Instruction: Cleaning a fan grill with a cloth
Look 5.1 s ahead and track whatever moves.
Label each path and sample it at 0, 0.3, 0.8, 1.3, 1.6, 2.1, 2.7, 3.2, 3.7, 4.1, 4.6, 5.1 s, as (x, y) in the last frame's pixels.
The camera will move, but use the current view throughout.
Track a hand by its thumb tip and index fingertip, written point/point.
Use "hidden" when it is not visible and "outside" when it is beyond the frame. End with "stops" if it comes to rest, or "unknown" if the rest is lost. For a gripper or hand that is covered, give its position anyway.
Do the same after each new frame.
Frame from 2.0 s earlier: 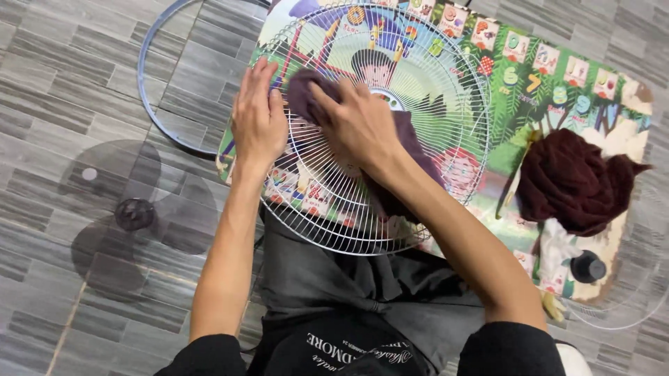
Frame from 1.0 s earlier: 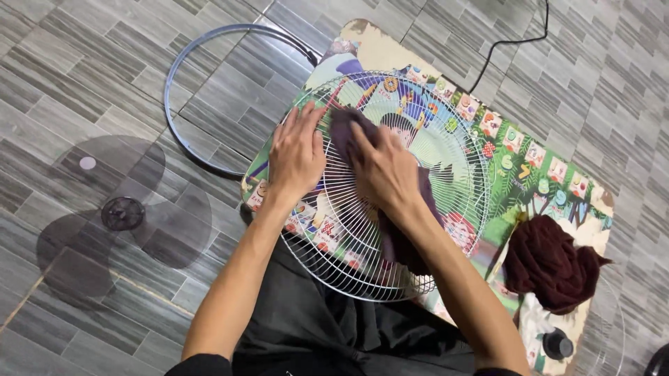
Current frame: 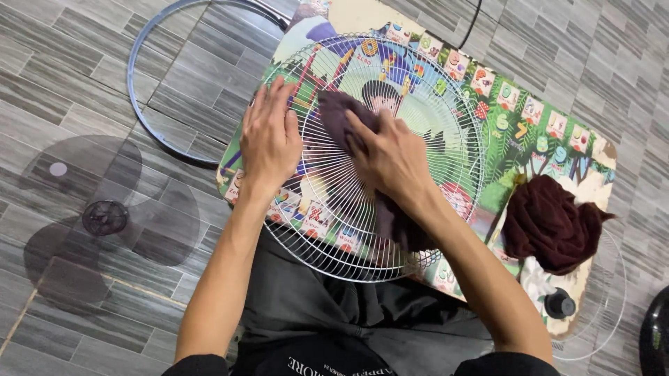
purple cloth: (382, 167) (376, 158) (381, 161) (396, 163) (395, 164) (408, 175) (416, 214) (406, 212) (417, 201) (443, 227) (419, 208) (411, 228)
left hand: (290, 111)/(293, 84) (291, 110)/(293, 83) (291, 111)/(291, 82) (292, 112)/(294, 83) (303, 110)/(297, 81) (292, 109)/(295, 81) (326, 121)/(290, 81) (327, 123)/(289, 79) stops
right hand: (348, 138)/(347, 107) (331, 113)/(326, 83) (334, 122)/(326, 96) (352, 114)/(355, 86) (357, 128)/(359, 106) (328, 159)/(325, 129) (362, 201)/(357, 177) (372, 214)/(367, 191) (350, 169)/(354, 148) (420, 201)/(420, 189) (392, 201)/(390, 192) (399, 216)/(397, 204)

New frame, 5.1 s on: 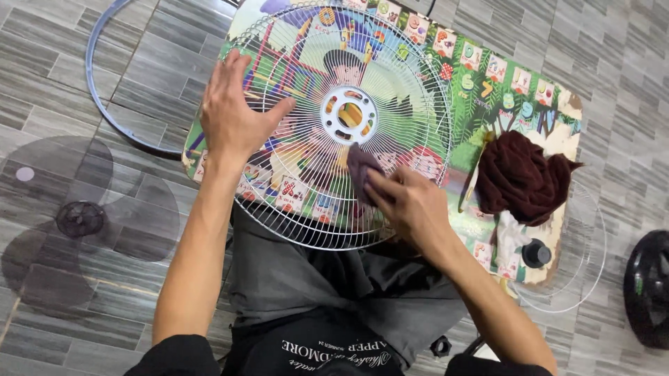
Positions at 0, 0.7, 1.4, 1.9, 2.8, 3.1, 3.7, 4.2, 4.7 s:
purple cloth: (385, 193) (392, 178) (394, 181) (397, 182) (394, 185) (394, 204) (400, 189) stops
right hand: (372, 183)/(369, 172) (371, 168)/(375, 160) (361, 156)/(368, 138) (381, 171)/(386, 151) (365, 183)/(366, 170) (371, 208)/(370, 188) (375, 164)/(374, 144) (380, 159)/(375, 136) (376, 150)/(370, 129)

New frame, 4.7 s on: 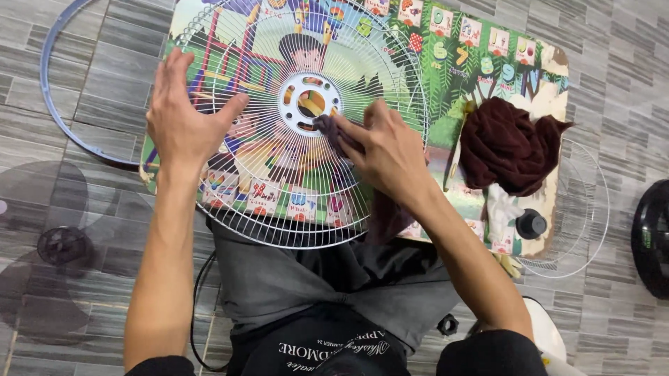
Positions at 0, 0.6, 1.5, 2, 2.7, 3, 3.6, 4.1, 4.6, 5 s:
purple cloth: (376, 175) (392, 155) (397, 157) (392, 149) (394, 149) (402, 150) (401, 144) (402, 132) (412, 133) (404, 118)
left hand: (245, 98)/(195, 56) (248, 102)/(197, 60) (251, 105)/(202, 66) (252, 106)/(203, 67) (253, 106)/(202, 66) (251, 102)/(200, 66) (249, 104)/(200, 63) stops
right hand: (341, 138)/(332, 117) (367, 149)/(362, 132) (368, 155)/(362, 136) (340, 160)/(347, 122) (340, 163)/(353, 121) (352, 167)/(368, 124) (354, 164)/(380, 112) (329, 163)/(364, 108) (347, 141)/(382, 91) (327, 127)/(359, 78)

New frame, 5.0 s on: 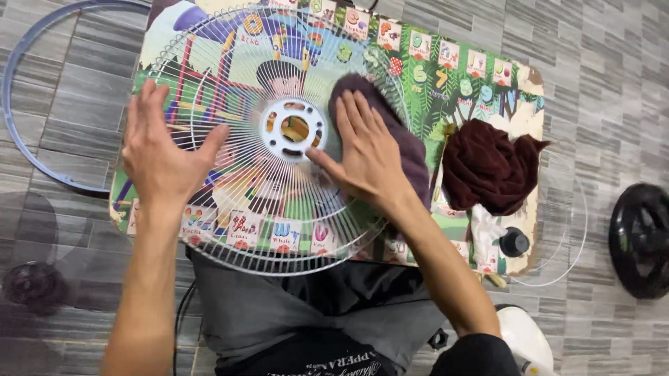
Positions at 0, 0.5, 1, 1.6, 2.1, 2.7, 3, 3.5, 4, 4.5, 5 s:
purple cloth: (389, 141) (381, 146) (376, 133) (377, 125) (375, 125) (374, 130) (373, 121) (368, 113) (356, 122) (353, 112) (332, 96)
left hand: (225, 125)/(166, 86) (227, 124)/(166, 85) (229, 123)/(167, 83) (231, 124)/(173, 83) (232, 124)/(175, 84) (234, 124)/(177, 84) (236, 124)/(179, 86) (238, 129)/(177, 86) (235, 127)/(173, 81) stops
right hand: (310, 152)/(341, 99) (300, 143)/(325, 92) (286, 132)/(314, 78) (282, 101)/(316, 50) (270, 111)/(311, 57) (261, 123)/(301, 69) (254, 100)/(288, 45) (355, 44)/(354, 45) (274, 139)/(279, 84) (272, 141)/(277, 81) (232, 117)/(235, 50)

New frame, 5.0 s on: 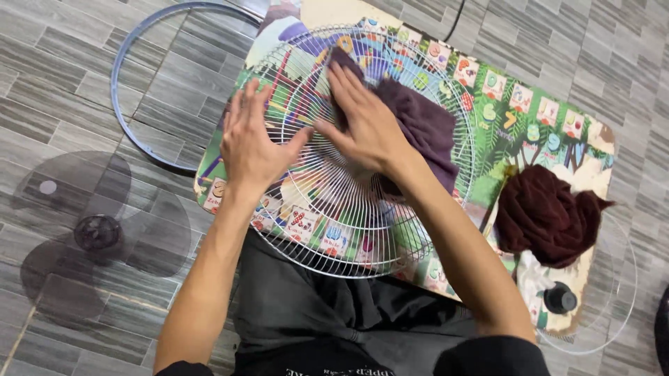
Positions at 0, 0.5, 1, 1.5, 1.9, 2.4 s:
purple cloth: (406, 125) (397, 135) (409, 134) (385, 135) (394, 142) (385, 150)
left hand: (312, 132)/(272, 87) (281, 115)/(272, 88) (284, 120)/(275, 89) (282, 118)/(275, 87) (279, 118)/(276, 90) (277, 115)/(281, 90)
right hand: (316, 127)/(329, 74) (297, 126)/(296, 82) (344, 73)/(335, 60) (305, 131)/(303, 93) (323, 146)/(318, 112) (313, 176)/(304, 141)

